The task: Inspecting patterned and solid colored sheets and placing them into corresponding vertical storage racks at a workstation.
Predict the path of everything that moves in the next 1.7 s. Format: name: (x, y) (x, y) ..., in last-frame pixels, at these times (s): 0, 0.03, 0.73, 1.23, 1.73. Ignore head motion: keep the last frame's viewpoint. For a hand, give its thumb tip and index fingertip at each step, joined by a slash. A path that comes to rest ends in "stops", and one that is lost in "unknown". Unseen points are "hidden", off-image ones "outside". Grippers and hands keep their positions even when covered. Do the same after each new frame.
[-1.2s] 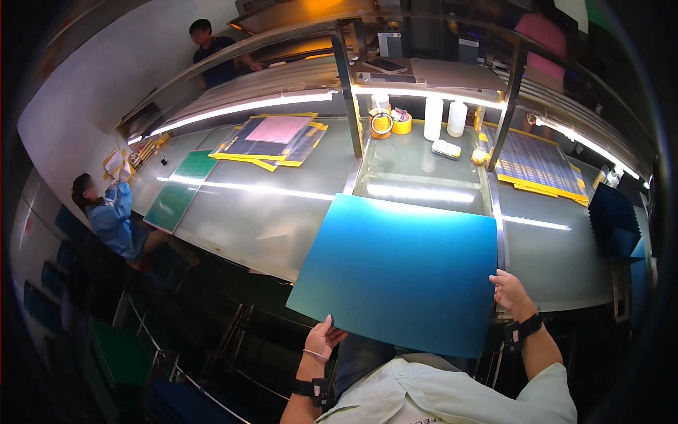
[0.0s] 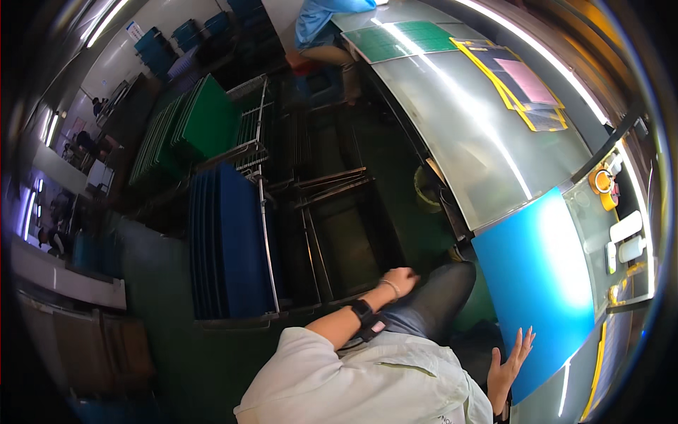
left hand: (423, 278)/(419, 279) (408, 278)/(404, 278) (333, 320)/(332, 327) (332, 340)/(334, 346) (341, 335)/(339, 338)
right hand: (501, 350)/(523, 330) (501, 348)/(522, 328) (491, 326)/(493, 309) (482, 318)/(482, 304) (481, 335)/(480, 320)

